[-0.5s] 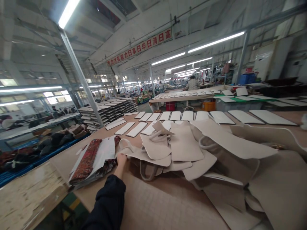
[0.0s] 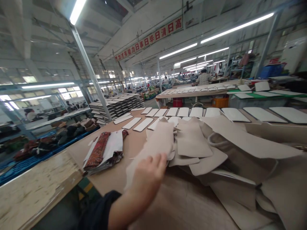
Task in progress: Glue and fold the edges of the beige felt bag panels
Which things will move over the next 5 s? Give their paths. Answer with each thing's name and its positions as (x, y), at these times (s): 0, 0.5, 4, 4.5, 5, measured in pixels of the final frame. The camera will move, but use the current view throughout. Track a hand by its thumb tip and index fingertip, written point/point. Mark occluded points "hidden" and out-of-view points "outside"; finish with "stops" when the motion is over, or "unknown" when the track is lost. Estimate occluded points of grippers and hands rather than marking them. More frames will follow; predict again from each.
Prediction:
beige felt bag panel: (151, 152) outside (209, 222) (218, 229) outside
left hand: (158, 167)/(163, 156) outside outside/(255, 229) unknown

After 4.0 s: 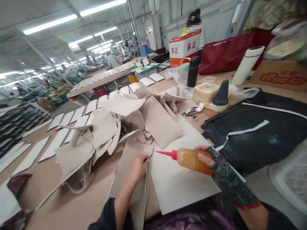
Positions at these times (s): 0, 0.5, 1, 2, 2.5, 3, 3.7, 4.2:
amber glue bottle with red nozzle: (192, 160) (195, 158) (197, 156) (182, 157) (182, 163) (184, 179) (184, 207) (203, 173)
beige felt bag panel: (130, 182) (136, 180) (141, 177) stops

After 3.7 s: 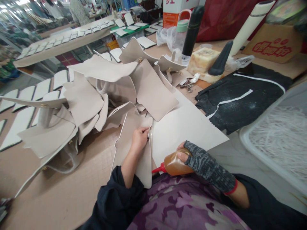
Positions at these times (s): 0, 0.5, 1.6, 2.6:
amber glue bottle with red nozzle: (177, 164) (194, 136) (178, 122) (178, 122)
beige felt bag panel: (133, 147) (134, 149) (133, 155) (116, 162)
left hand: (148, 130)/(151, 128) (148, 132)/(151, 130) (122, 155)/(120, 156) (105, 182)/(93, 169)
right hand: (180, 153)/(179, 150) (198, 129)/(189, 128) (178, 135)/(180, 129) (132, 161)/(135, 152)

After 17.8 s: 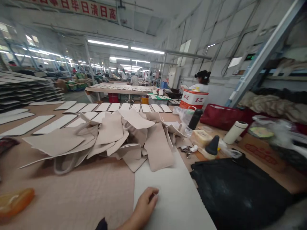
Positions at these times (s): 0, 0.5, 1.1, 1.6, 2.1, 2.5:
beige felt bag panel: (158, 147) (157, 159) (154, 187) (145, 214) (133, 205) (147, 178)

